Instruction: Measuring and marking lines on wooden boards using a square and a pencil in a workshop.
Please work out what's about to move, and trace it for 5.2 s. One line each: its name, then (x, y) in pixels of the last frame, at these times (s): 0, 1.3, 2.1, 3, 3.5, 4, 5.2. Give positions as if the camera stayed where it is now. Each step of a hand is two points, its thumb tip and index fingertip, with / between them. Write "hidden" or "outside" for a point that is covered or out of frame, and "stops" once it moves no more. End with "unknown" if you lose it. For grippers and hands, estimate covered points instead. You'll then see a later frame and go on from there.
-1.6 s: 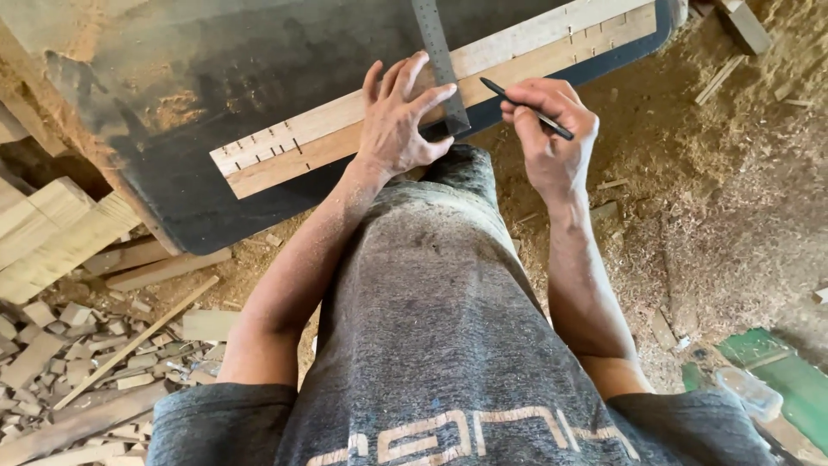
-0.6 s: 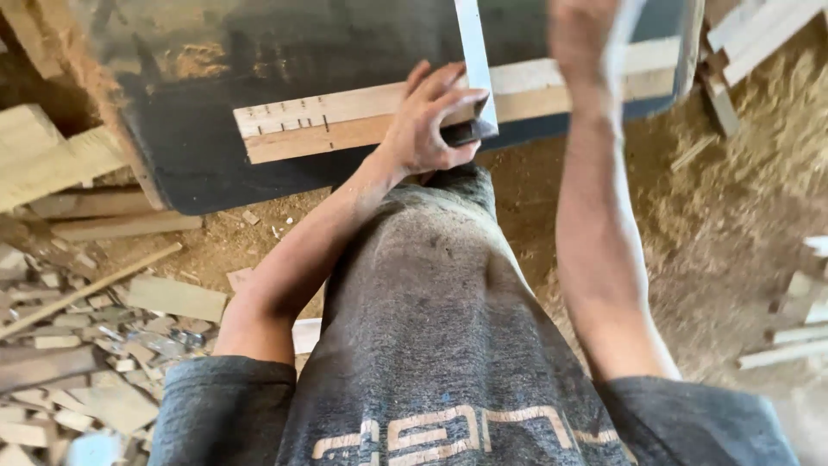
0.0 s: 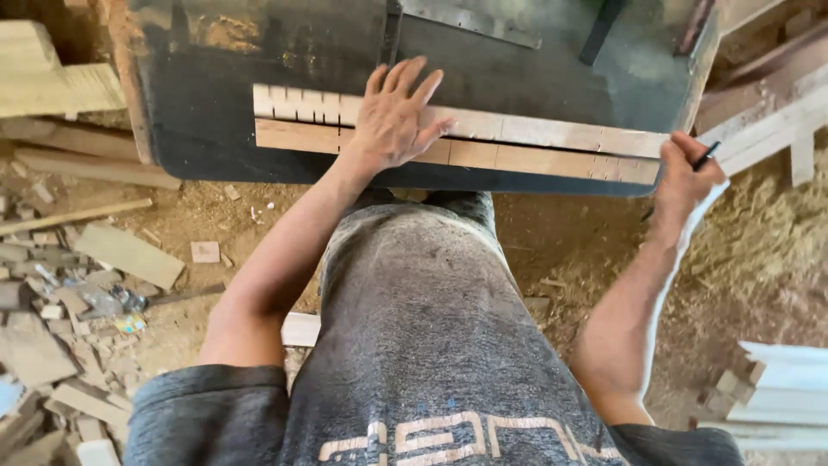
black pencil: (686, 175) (737, 119) (772, 123) (221, 369) (206, 352) (112, 259) hidden
whitish kerf-cut board: (459, 123) (458, 98) (444, 23) (329, 298) (298, 336) stops
left hand: (453, 113)/(443, 67) (493, 69)/(444, 84) (414, 118)/(397, 102) (312, 406)/(325, 407) (338, 326)/(357, 326) (234, 274)/(245, 275) (16, 34)/(11, 82)
right hand: (667, 146)/(674, 133) (710, 89)/(710, 77) (813, 55)/(811, 47) (224, 370)/(220, 366) (222, 365)/(222, 345) (56, 240)/(99, 254) unknown

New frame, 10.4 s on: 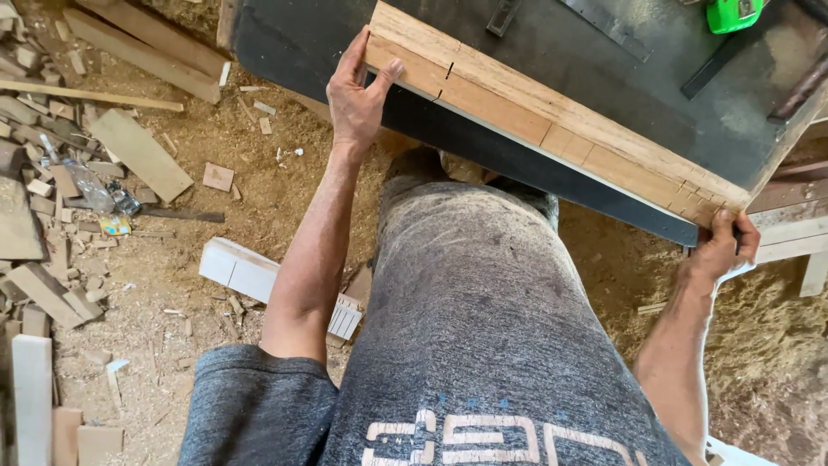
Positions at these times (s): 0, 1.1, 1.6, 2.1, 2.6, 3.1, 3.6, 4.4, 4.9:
metal try square: (589, 16) (604, 24) (557, 83) (558, 90) (557, 89) (559, 88) (608, 102) (612, 95) (617, 93)
black pencil: hidden hidden (564, 184) (583, 215) (636, 158) (586, 205) (678, 216) (662, 179) (624, 174)
pale grainy wooden board: (556, 110) (601, 115) stops
tan template board with pencil lines: (543, 135) (591, 141) stops
left hand: (400, 63)/(367, 28) (563, 2)/outside (514, 148)/(548, 148) (516, 154)/(564, 120) (510, 155)/(557, 121) (510, 156)/(555, 121) (553, 179)/(600, 143) stops
right hand: (724, 212)/(741, 215) (591, 288)/(586, 284) (547, 172)/(535, 175) (589, 174)/(559, 190) (631, 157)/(626, 144) (580, 199)/(565, 194) (673, 214)/(674, 201) (657, 179)/(658, 166) (615, 173)/(616, 161)

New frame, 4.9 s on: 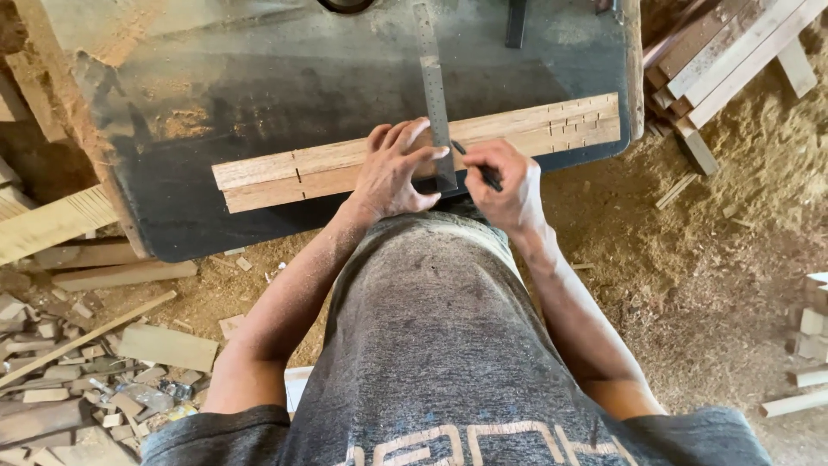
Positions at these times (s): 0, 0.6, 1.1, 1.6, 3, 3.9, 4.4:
metal try square: (436, 104) (408, 106) (390, 68) (390, 68) hidden hidden hidden
black pencil: (477, 166) (542, 64) (615, 91) hidden (223, 462) (103, 244) (71, 184)
pale grainy wooden board: (420, 140) (420, 140) (392, 131) (364, 17) (332, 408) stops
left hand: (436, 199)/(446, 152) (362, 113)/(374, 113) (457, 143)/(415, 100) (369, 63)/(318, 25) (317, 367)/(322, 362) (163, 334)/(140, 335) (149, 316)/(149, 316)
right hand: (471, 170)/(463, 161) (521, 48)/(497, 32) (583, 67)/(571, 57) (509, 182)/(494, 179) outside/(235, 462) (50, 357)/(61, 350) (79, 204)/(77, 191)

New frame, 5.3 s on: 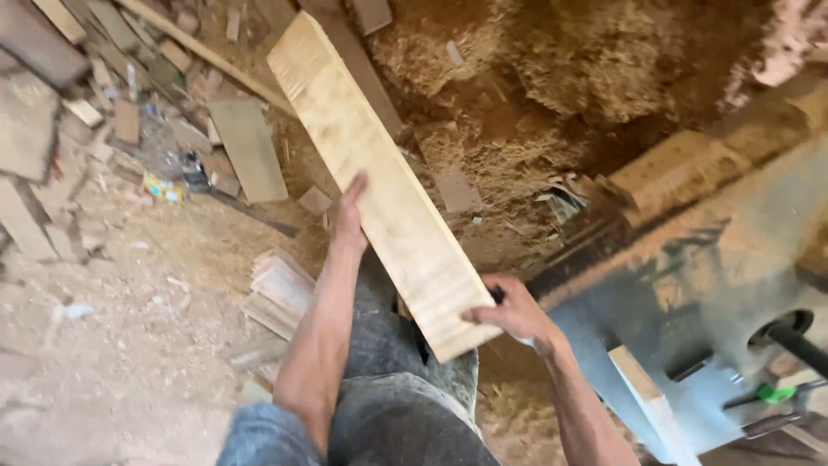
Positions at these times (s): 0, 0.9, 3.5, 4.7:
black pencil: (497, 296) outside hidden hidden
yellowish board with kerfs at both ends: (382, 188) (690, 464) hidden (735, 454)
left hand: (366, 165)/(365, 163) outside (702, 447)/(681, 399) (698, 418)/(694, 394)
right hand: (460, 319)/(470, 308) outside unknown

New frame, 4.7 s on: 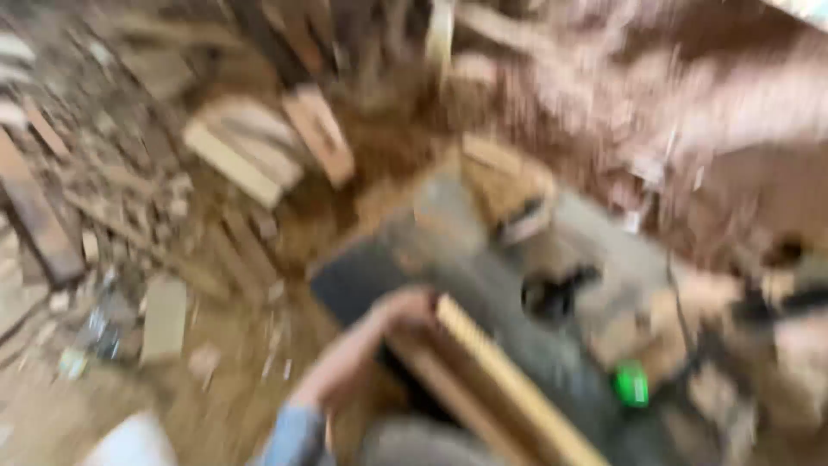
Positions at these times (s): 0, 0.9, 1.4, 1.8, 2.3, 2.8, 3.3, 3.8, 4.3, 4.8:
yellowish board with kerfs at both ends: (517, 382) (526, 432) (524, 428) (513, 436) (504, 431) (501, 427) stops
tan template board with pencil lines: (459, 401) (459, 401) (459, 401) (503, 451) (496, 446) (494, 442) (490, 438) (491, 439) (482, 439) (482, 439)
left hand: (441, 328)/(435, 314) (458, 325)/(439, 324) (500, 415)/(515, 396) (454, 431)/(495, 399) (459, 432)/(491, 404) (466, 430)/(491, 397) stops
right hand: (645, 433)/(621, 416) outside outside outside outside outside outside outside outside outside

